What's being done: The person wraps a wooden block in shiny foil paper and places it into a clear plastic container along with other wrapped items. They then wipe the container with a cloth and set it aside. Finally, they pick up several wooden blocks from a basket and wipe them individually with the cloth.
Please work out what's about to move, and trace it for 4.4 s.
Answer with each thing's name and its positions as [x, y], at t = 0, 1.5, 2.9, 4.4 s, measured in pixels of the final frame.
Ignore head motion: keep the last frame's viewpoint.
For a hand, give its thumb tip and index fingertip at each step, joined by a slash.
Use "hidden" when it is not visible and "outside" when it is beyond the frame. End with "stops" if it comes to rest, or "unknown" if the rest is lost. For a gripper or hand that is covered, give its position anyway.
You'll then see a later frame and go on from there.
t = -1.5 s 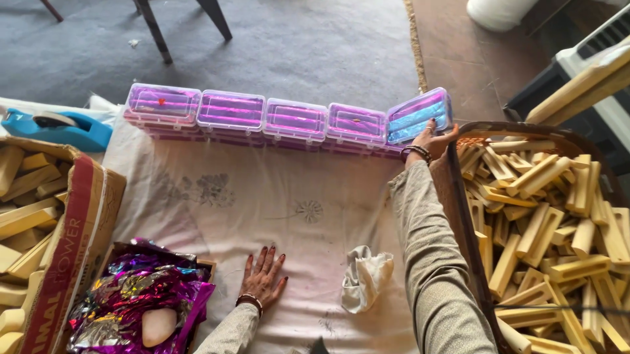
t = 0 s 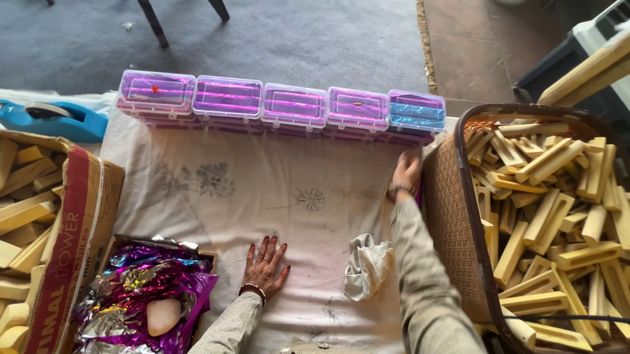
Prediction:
left hand: [286, 267]/[284, 242] [276, 299]/[274, 275] [281, 301]/[280, 276] [281, 300]/[279, 275]
right hand: [403, 154]/[408, 163] [548, 268]/[549, 263] [549, 235]/[568, 240] [607, 301]/[629, 306]

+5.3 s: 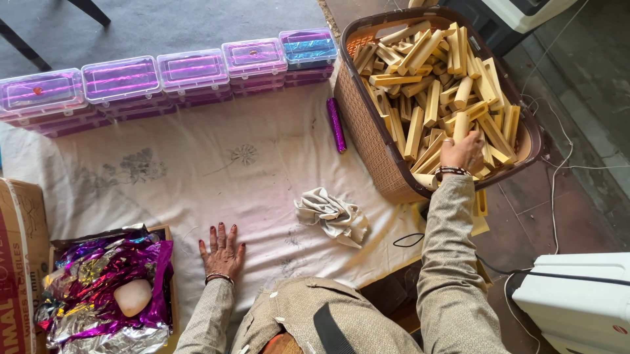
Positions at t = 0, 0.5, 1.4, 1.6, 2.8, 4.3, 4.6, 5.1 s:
slotted wooden block: [461, 128] [440, 126] [325, 195] [324, 198] [313, 218] stops
slotted wooden block: hidden hidden [318, 164] [315, 179] [326, 201] stops
slotted wooden block: hidden hidden hidden hidden hidden [329, 202] [302, 210] [302, 210]
slotted wooden block: hidden hidden hidden hidden hidden [339, 171] [356, 158] [443, 127]
right hand: [448, 142]/[468, 137] [436, 139]/[453, 124] [318, 177]/[324, 156] [315, 191]/[321, 171] [427, 149]/[443, 142] [332, 184]/[341, 171] [350, 171]/[363, 154] [431, 129]/[448, 124]

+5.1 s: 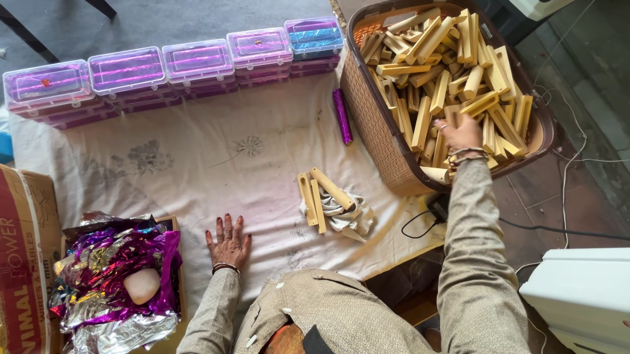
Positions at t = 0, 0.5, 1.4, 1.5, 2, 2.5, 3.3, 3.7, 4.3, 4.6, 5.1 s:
slotted wooden block: hidden hidden hidden hidden hidden hidden [370, 148] [346, 173] [351, 184] stops
slotted wooden block: [452, 117] [446, 120] [411, 136] [417, 135] [463, 125] [481, 119] [418, 146] [381, 169] [370, 171] [425, 127] [429, 160]
slotted wooden block: hidden [427, 113] [375, 159] [376, 157] [425, 155] [450, 143] [442, 155] stops
right hand: [440, 119]/[457, 114] [429, 133]/[436, 131] [395, 149]/[405, 137] [399, 147]/[406, 133] [454, 121]/[443, 114] [466, 123]/[482, 114] [405, 154]/[416, 150] [365, 177]/[372, 174] [359, 176]/[369, 168] [412, 130]/[429, 112] [331, 213]/[330, 201]

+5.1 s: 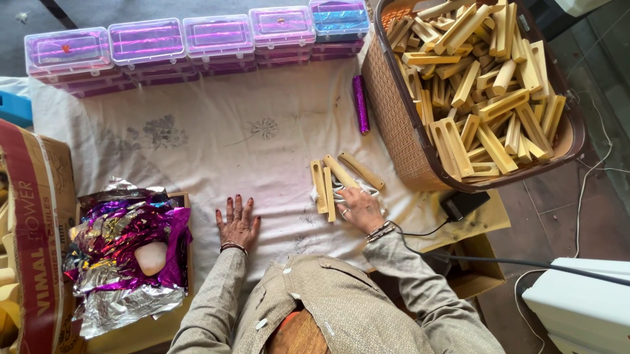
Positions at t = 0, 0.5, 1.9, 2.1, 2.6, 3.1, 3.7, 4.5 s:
white wiping cloth: [352, 198] [344, 193] [327, 199] [328, 198] [290, 216] [286, 220] [309, 192] [276, 213]
slotted wooden block: [329, 194] [327, 177] [292, 203] [289, 201] [312, 197] [316, 193] [310, 193] [320, 195]
slotted wooden block: [318, 186] [316, 175] [267, 206] stops
left hand: [258, 218]/[250, 197] [334, 215]/[336, 191] [280, 219]/[273, 215] [287, 216]/[283, 215] [296, 210]/[305, 208] [292, 208]/[294, 203] [306, 219]/[299, 202] [308, 224]/[305, 211]
right hand: [340, 202]/[340, 190] [344, 209]/[337, 191] [334, 220]/[327, 192] [335, 214]/[332, 195] [292, 214]/[296, 205] [297, 208]/[299, 198] [305, 197]/[303, 197] [294, 223]/[296, 215]

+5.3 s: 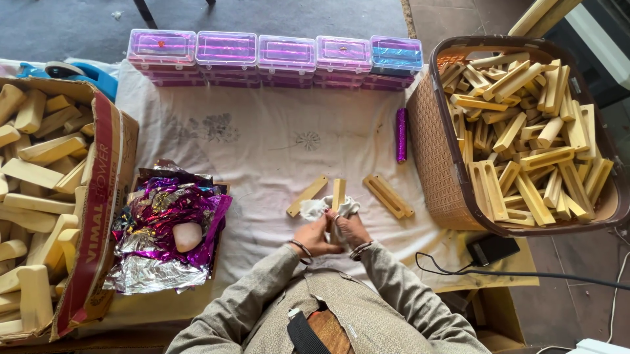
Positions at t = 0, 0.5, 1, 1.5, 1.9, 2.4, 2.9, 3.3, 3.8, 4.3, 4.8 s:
white wiping cloth: [327, 209] [342, 212] [310, 217] [371, 199] [374, 183] [347, 180] [334, 205] [335, 227] [386, 184] [340, 220] [315, 208]
slotted wooden block: [338, 200] [324, 225] [349, 211] [327, 205] stops
slotted wooden block: [383, 197] [383, 197] [383, 197] [383, 197] [383, 197] [383, 197] [383, 197] [383, 197] [379, 187] [368, 191] [356, 196]
slotted wooden block: [307, 196] [307, 196] [307, 196] [312, 192] [311, 189] [340, 210] [349, 194] [328, 227] [296, 185] [286, 189] [286, 189]
left hand: [338, 243]/[329, 213] [314, 228]/[312, 215] [334, 234]/[331, 216] [309, 212]/[303, 204] [302, 203]/[298, 203] [326, 217]/[330, 229] [334, 226]/[329, 208] [318, 239]/[315, 225] [285, 202]/[283, 192] [329, 231]/[332, 208] [324, 214]/[330, 211]
right hand: [334, 209]/[332, 203] [336, 227]/[336, 219] [325, 218]/[329, 211] [359, 221]/[367, 194] [372, 207]/[370, 196] [360, 187]/[358, 187] [340, 199]/[338, 194] [333, 244]/[327, 231] [380, 206]/[385, 188] [342, 233]/[341, 222] [321, 221]/[325, 204]

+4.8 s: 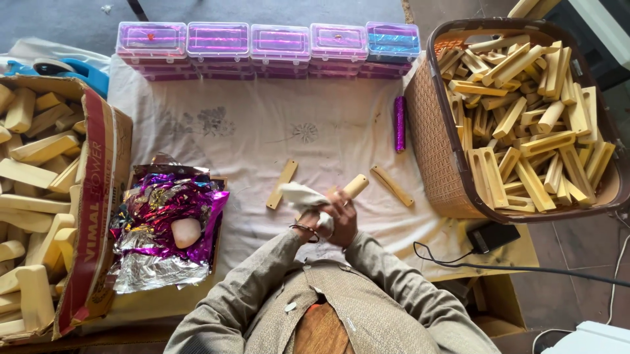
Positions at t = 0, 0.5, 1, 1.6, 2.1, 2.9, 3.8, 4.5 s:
white wiping cloth: [309, 203] [332, 196] [350, 176] [322, 218] [395, 176] [358, 197] [372, 205] [372, 184]
slotted wooden block: [349, 191] [331, 175] [323, 175] [311, 217] [285, 170] stops
slotted wooden block: [392, 186] [392, 186] [392, 186] [392, 186] [379, 175] [342, 191] [308, 193] [302, 192]
left hand: [320, 207]/[326, 204] [319, 196]/[320, 188] [325, 200]/[323, 189] [312, 219]/[313, 206] [280, 189]/[277, 170] [322, 219]/[323, 200] [299, 209]/[293, 205] [290, 197]/[299, 197]
right hand: [316, 216]/[320, 198] [349, 183]/[339, 186] [369, 163]/[357, 169] [327, 227]/[321, 217] [387, 195]/[393, 175] [335, 218]/[353, 203] [362, 212]/[378, 210] [366, 189]/[367, 181]

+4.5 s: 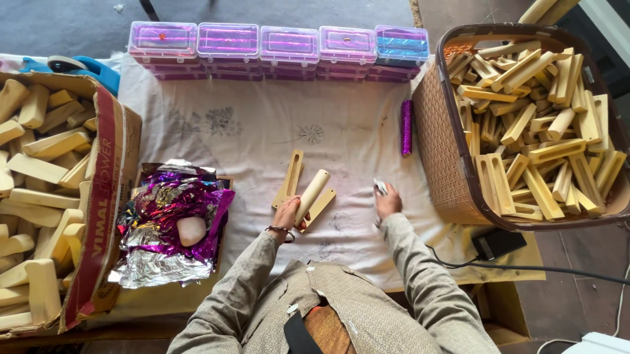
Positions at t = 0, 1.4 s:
white wiping cloth: [380, 188] [332, 217]
slotted wooden block: [312, 194] [319, 219]
left hand: [297, 198]/[307, 198] [311, 222]/[313, 209]
right hand: [374, 193]/[375, 184] [331, 232]/[331, 216]

